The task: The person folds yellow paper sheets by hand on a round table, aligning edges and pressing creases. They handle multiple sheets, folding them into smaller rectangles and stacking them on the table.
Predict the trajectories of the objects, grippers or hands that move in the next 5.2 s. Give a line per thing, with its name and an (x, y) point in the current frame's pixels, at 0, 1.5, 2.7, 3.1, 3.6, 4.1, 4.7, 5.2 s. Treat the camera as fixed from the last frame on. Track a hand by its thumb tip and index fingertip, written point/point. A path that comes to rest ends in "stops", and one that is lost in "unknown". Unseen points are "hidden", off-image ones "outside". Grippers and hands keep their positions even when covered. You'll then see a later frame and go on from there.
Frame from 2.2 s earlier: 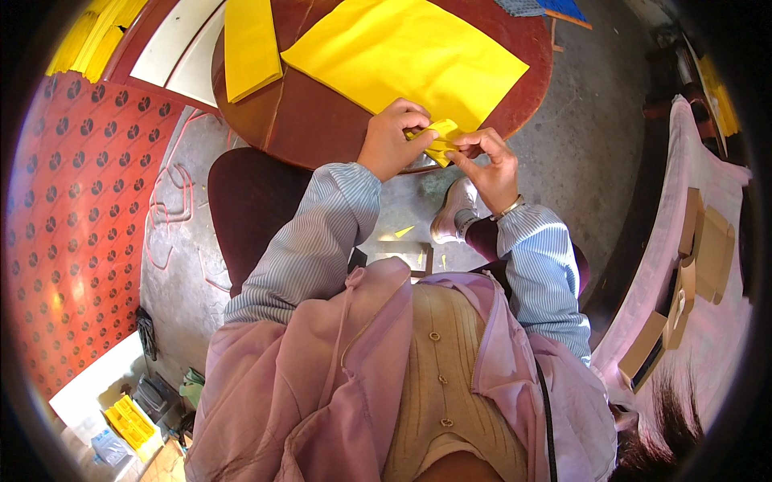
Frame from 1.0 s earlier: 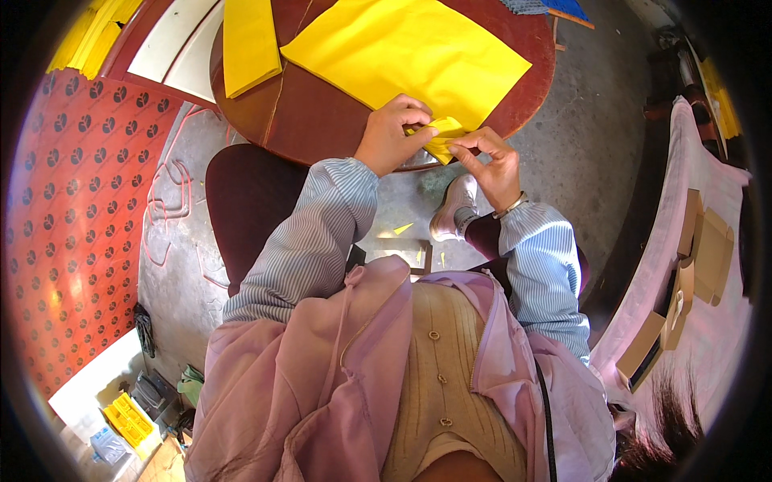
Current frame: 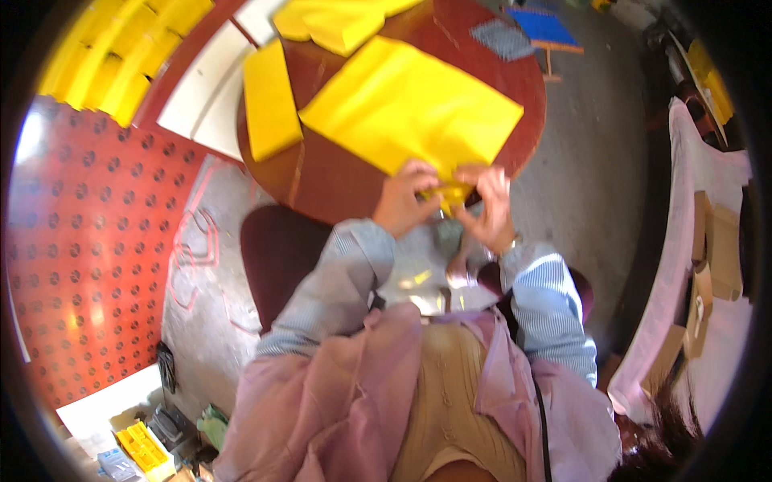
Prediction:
folded bunch of yellow paper sheets: (448, 194) (422, 143) (423, 140) (427, 133) (426, 133) (424, 140) (420, 145) (416, 156)
left hand: (437, 197)/(435, 183) (336, 112)/(345, 105) (348, 134)/(341, 90) (347, 116)/(338, 80) (345, 110)/(344, 91) (359, 117)/(341, 90) (344, 129)/(348, 113) (329, 146)/(364, 128)
right hand: (456, 202)/(460, 178) (520, 155)/(517, 154) (507, 169)/(517, 153) (513, 167)/(516, 154) (512, 158)/(518, 149) (497, 157)/(517, 141) (501, 179)/(504, 167) (501, 185)/(500, 172)

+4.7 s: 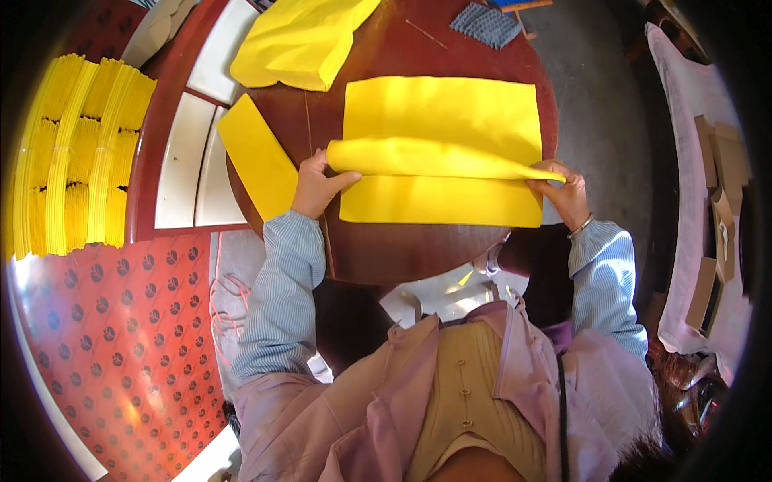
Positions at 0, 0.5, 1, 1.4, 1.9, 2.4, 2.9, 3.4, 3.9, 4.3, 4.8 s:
left hand: (355, 175)/(353, 155) (347, 198)/(378, 172) (347, 161)/(329, 147) (346, 162)/(324, 145) (349, 165)/(350, 153) (350, 157)/(358, 147) (420, 152)/(391, 118) (425, 143)/(395, 112) (401, 145)/(375, 114) (444, 165)/(425, 126) (381, 170)/(363, 162)
right hand: (527, 183)/(528, 169) (531, 192)/(527, 178) (539, 167)/(543, 157) (533, 170)/(548, 153) (532, 170)/(537, 158) (531, 168)/(526, 157) (531, 162)/(526, 151) (428, 156)/(427, 125) (496, 156)/(501, 125) (487, 156)/(497, 124) (479, 156)/(487, 124)

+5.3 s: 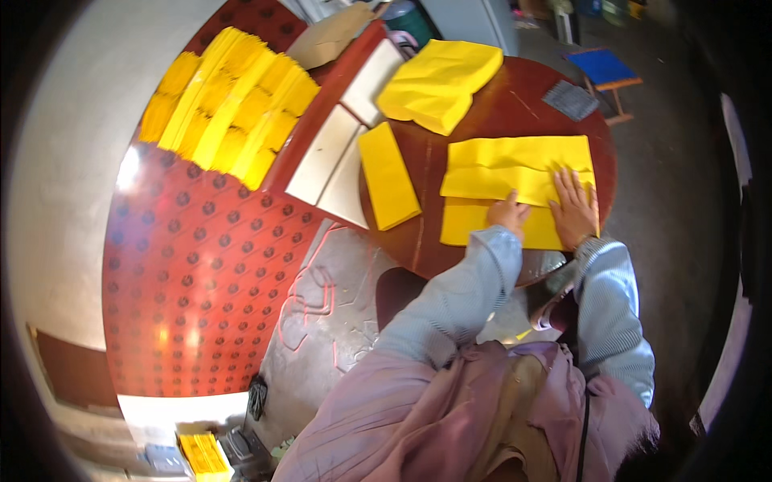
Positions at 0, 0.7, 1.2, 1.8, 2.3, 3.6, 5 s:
folded bunch of yellow paper sheets: (513, 178) (505, 212) (521, 213) (523, 207) (513, 214) (514, 215) (519, 218)
left hand: (511, 187)/(509, 188) (482, 192)/(504, 184) (508, 175)/(529, 158) (535, 216)/(546, 189) (466, 233)/(483, 216) (452, 235)/(463, 225) (452, 213)/(435, 195)
right hand: (553, 200)/(555, 173) (555, 194)/(574, 157) (567, 220)/(589, 200) (581, 235)/(577, 206) (576, 244)/(567, 212) (588, 234)/(579, 213) (589, 208)/(596, 182)

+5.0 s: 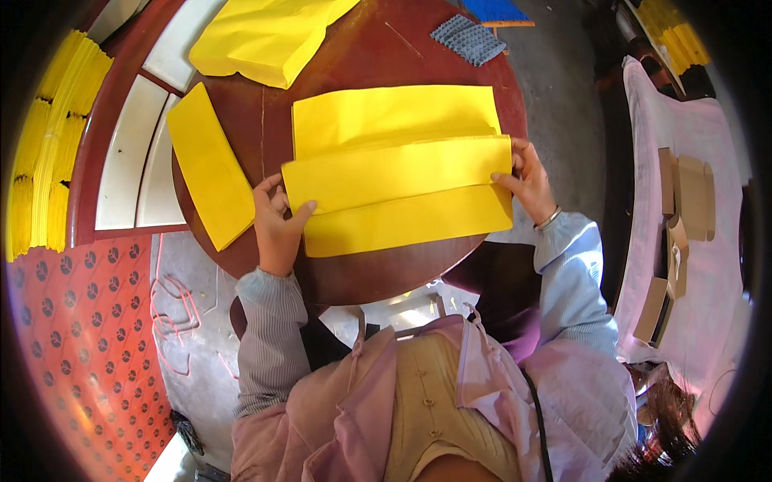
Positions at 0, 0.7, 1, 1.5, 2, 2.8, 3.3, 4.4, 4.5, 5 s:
folded bunch of yellow paper sheets: (404, 194) (401, 195) (399, 194) (402, 194) (404, 185) (405, 183) (405, 182) (395, 180) (393, 181) (392, 172)
left hand: (310, 201)/(281, 177) (310, 205)/(272, 174) (314, 206)/(275, 178) (316, 204)/(275, 173) (337, 188)/(357, 152) (400, 168)/(365, 132) (406, 170)/(376, 133) (346, 166)/(325, 132) stops
right hand: (493, 173)/(501, 141) (492, 171)/(504, 137) (490, 169)/(501, 139) (491, 169)/(499, 137) (483, 166)/(495, 134) (408, 185)/(402, 151) (405, 159)/(402, 124) (437, 140)/(444, 108) stops

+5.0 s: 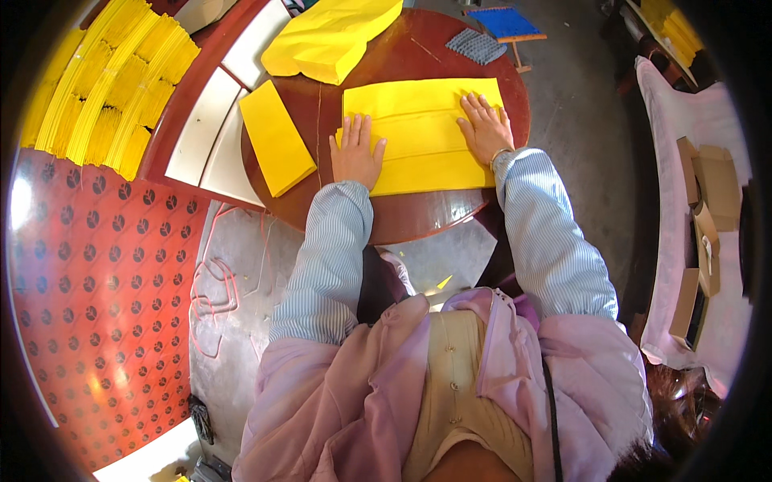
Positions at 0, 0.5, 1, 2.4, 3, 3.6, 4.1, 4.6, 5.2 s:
left hand: (381, 141)/(365, 117) (390, 150)/(399, 133) (392, 157)/(393, 148) (391, 161)/(390, 148) (394, 156)/(393, 151) (386, 162)/(394, 151) (418, 163)/(418, 150) (379, 172)/(373, 168) (393, 165)/(400, 153)
right hand: (459, 121)/(464, 100) (442, 150)/(431, 131) (458, 154)/(455, 145) (442, 158)/(434, 150) (459, 151)/(455, 144) (466, 162)/(466, 153) (440, 157)/(440, 147) (482, 166)/(484, 161) (436, 163)/(427, 149)

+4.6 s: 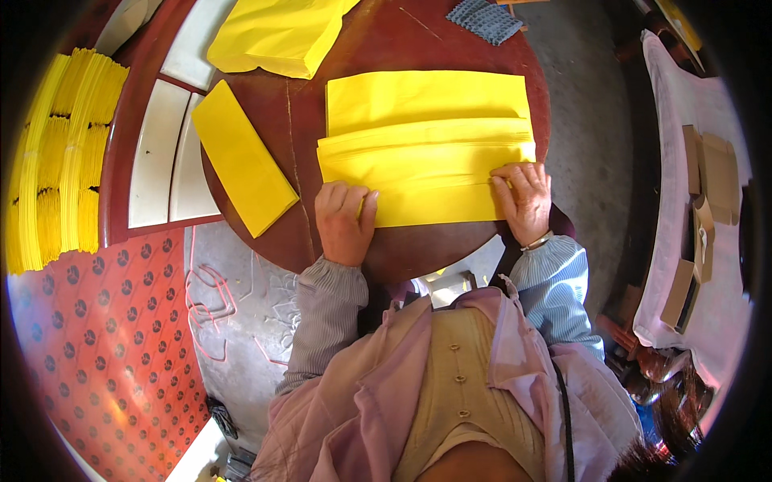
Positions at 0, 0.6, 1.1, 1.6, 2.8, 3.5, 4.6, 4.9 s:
left hand: (375, 195)/(368, 192) (392, 185)/(400, 172) (380, 192)/(379, 179) (380, 184)/(381, 175) (376, 188)/(375, 172) (387, 191)/(404, 168) (383, 179)/(370, 171) (378, 170)/(372, 146)
right hand: (497, 181)/(499, 174) (444, 181)/(434, 167) (500, 178)/(505, 172) (508, 172)/(517, 169) (507, 172)/(510, 166) (488, 175)/(483, 164) (491, 176)/(504, 169) (494, 178)/(508, 167)

